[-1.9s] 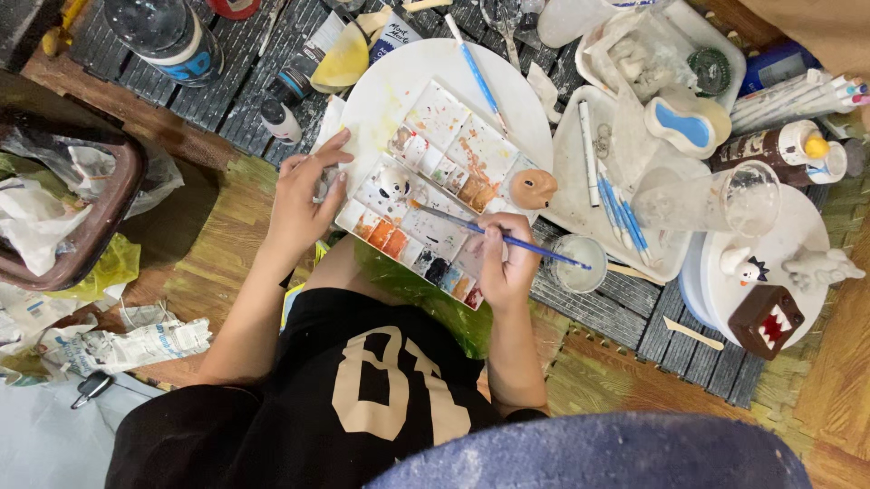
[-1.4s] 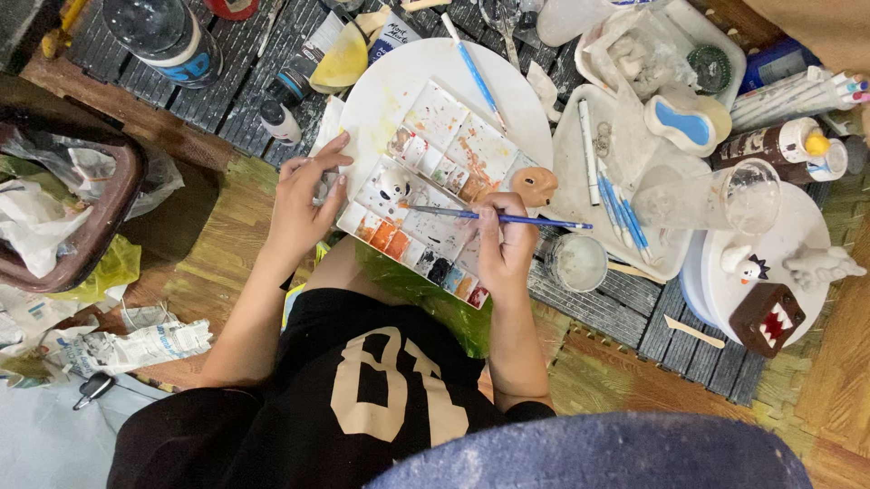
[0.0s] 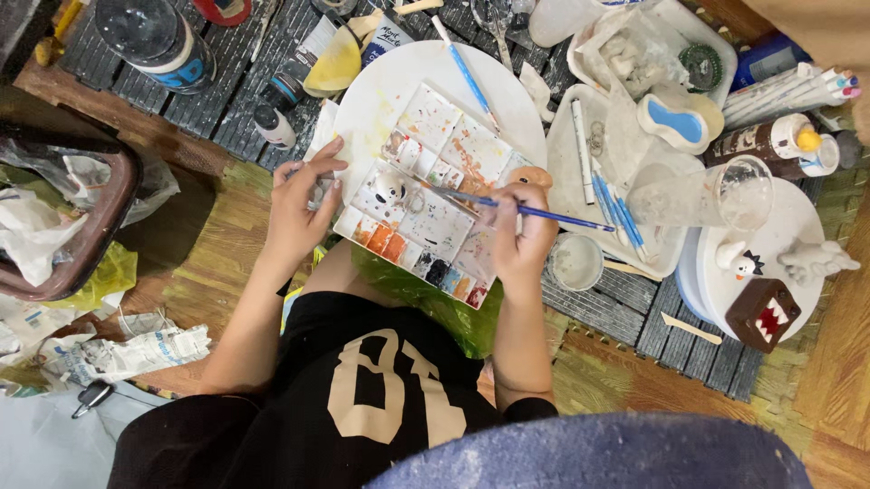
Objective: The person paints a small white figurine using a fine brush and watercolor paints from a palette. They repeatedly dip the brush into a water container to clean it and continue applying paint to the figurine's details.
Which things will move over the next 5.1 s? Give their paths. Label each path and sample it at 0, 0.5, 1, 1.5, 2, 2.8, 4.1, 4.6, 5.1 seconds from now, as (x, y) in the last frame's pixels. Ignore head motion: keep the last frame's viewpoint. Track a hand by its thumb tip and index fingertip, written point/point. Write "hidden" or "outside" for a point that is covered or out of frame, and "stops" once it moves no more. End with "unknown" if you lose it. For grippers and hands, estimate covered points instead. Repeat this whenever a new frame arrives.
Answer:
dark blue paintbrush: (510, 206) (566, 262) (564, 260) (625, 282) (511, 201) (569, 181) (585, 173) (577, 172) (611, 166)
small white figurine: (389, 187) (389, 187) (389, 187) (389, 187) (389, 187) (498, 213) (509, 233) (492, 217) (505, 210)
round white turntable: (439, 143) (449, 140) (458, 153) stops
white paint palette: (442, 193) (481, 186) (500, 178) stops
left hand: (336, 185)/(340, 170) (351, 218)/(356, 205) (396, 244)/(395, 238) (401, 247)/(401, 238) (405, 242)/(406, 226) (402, 231)/(402, 214) (505, 230)/(517, 209) (491, 226)/(501, 214) (503, 212)/(503, 203)
right hand: (507, 196)/(501, 197) (558, 258)/(565, 253) (551, 253)/(549, 244) (613, 256)/(616, 244) (491, 216)/(496, 206) (524, 208)/(562, 220) (530, 206)/(576, 219) (527, 203)/(567, 216) (546, 188)/(589, 204)

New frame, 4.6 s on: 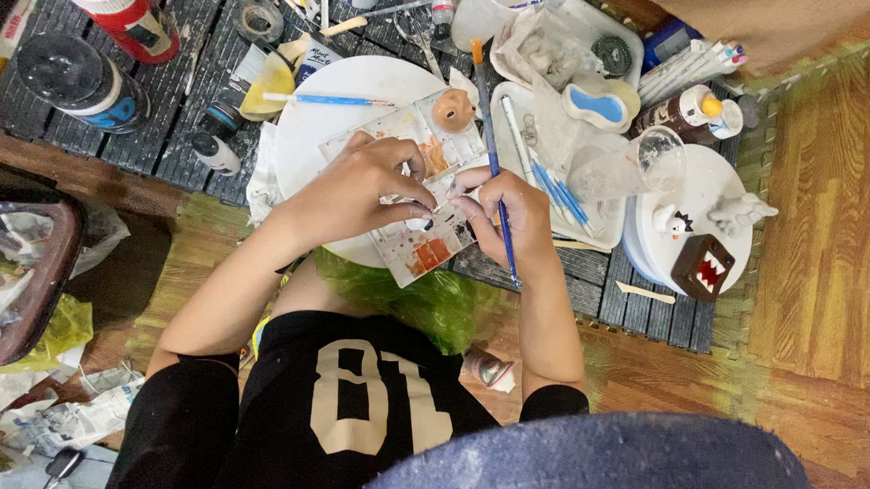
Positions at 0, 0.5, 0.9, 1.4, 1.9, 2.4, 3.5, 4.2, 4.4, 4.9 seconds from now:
dark blue paintbrush: (495, 163) (524, 154) (557, 241) (507, 284) (503, 271) (492, 276) (507, 249) (473, 281) (473, 284) (465, 281)
small white figurine: (423, 216) (434, 208) (421, 193) (424, 188) (430, 199) (430, 202) (422, 199) (416, 203) (416, 201) (399, 200)
left hand: (423, 225)/(430, 212) (432, 209)/(431, 201) (435, 199)/(434, 191) (436, 194)/(431, 190) (433, 197)/(431, 195) (433, 203)/(429, 199) (427, 203)/(423, 199) (420, 203)/(412, 199) (417, 202)/(408, 193) (403, 205)/(393, 198)
right hand: (455, 198)/(491, 206) (471, 182)/(510, 192) (541, 265)/(538, 238) (513, 284)/(516, 278) (508, 271)/(507, 262) (493, 275)/(491, 269) (530, 245)/(517, 244) (463, 265)/(463, 263) (469, 270)/(469, 264) (463, 269)/(454, 266)

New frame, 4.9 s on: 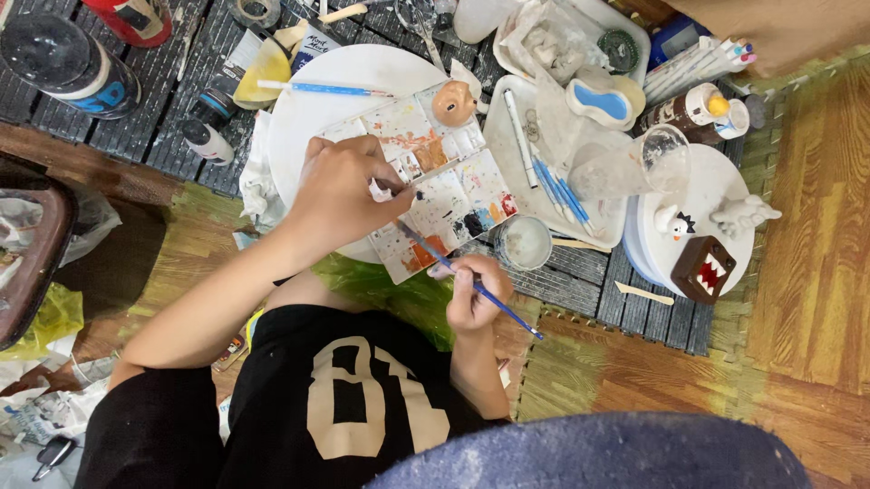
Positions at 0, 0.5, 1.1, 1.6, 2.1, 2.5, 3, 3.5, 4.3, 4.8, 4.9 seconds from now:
dark blue paintbrush: (469, 278) (470, 270) (462, 271) (454, 272) (486, 275) (471, 288) (487, 251) (453, 249) (478, 228) (464, 227) (456, 241)
small white figurine: (404, 196) (398, 208) (382, 208) (381, 208) (381, 210) (379, 209) (377, 211) (376, 203) (380, 197) stops
left hand: (408, 200)/(398, 194) (398, 211)/(386, 209) (379, 207)/(366, 205) (376, 203)/(362, 199) (376, 201)/(362, 197) (377, 199)/(364, 193) (376, 200)/(366, 195) (374, 194)/(367, 184) stops
right hand: (467, 266)/(458, 263) (469, 260)/(462, 256) (463, 263)/(457, 259) (448, 257)/(443, 257) (485, 261)/(475, 265) (460, 275)/(453, 280) (479, 235)/(469, 245) (437, 238)/(443, 241) (470, 214)/(468, 219) (467, 219)/(463, 216) (452, 234)/(450, 228)

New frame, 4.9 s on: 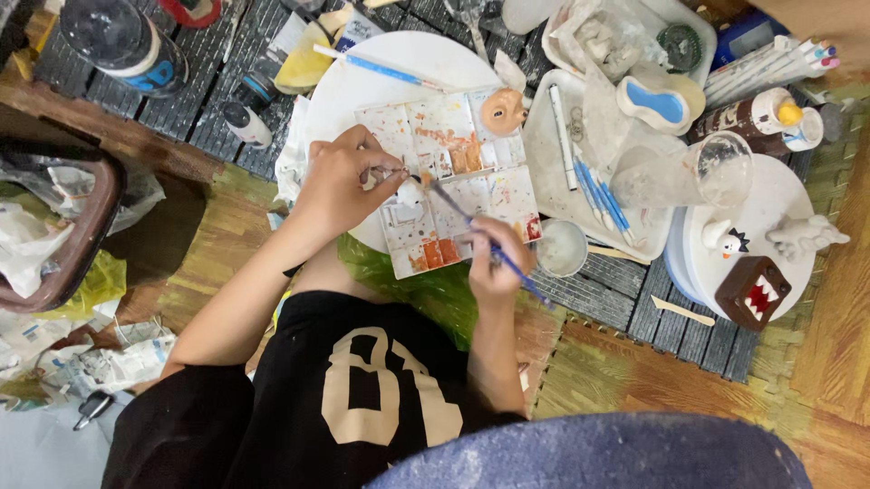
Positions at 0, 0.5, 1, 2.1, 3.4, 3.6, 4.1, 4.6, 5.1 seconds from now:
dark blue paintbrush: (485, 239) (473, 252) (464, 250) (497, 260) (488, 244) (498, 238) (499, 238) (496, 237) (478, 244)
right hand: (481, 231)/(479, 225) (472, 251)/(470, 241) (462, 247)/(461, 241) (462, 255)/(459, 254) (450, 229)/(462, 226) (460, 224)/(466, 221) (460, 226)/(468, 222) (460, 225)/(466, 222) (451, 215)/(460, 216)

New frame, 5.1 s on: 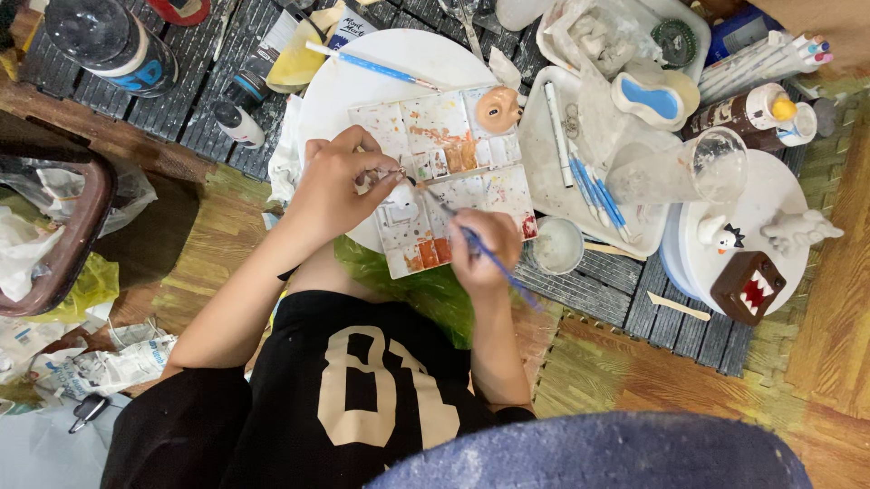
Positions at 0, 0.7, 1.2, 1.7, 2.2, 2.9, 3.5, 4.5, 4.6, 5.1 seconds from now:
dark blue paintbrush: (477, 244) (458, 269) (483, 258) (502, 228) (510, 257) (510, 242) (543, 240) (508, 253) (497, 255) (467, 248)
right hand: (450, 216)/(458, 217) (442, 244)/(446, 243) (462, 237)/(462, 233) (482, 216)/(481, 210) (492, 252)/(502, 243) (481, 239)/(486, 234) (517, 233)/(527, 230) (474, 250)/(477, 248) (454, 256)/(462, 253) (429, 254)/(437, 251)

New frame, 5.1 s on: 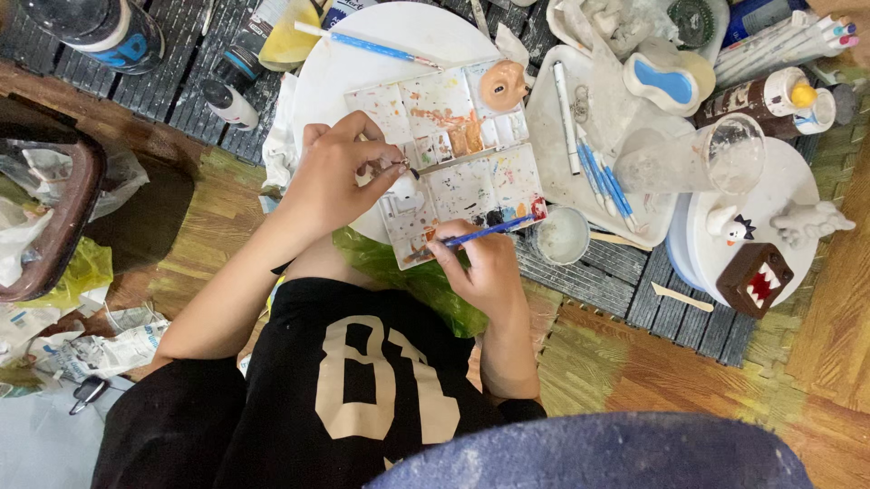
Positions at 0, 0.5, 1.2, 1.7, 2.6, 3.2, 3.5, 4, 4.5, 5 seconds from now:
dark blue paintbrush: (472, 236) (508, 222) (506, 219) (480, 242) (503, 244) (512, 241) (500, 237) stops
right hand: (433, 243)/(441, 239) (471, 212)/(474, 208) (474, 197)/(479, 194) (454, 211)/(459, 210) (482, 224)/(480, 217) (492, 226)/(492, 216) (477, 223)/(478, 217) stops

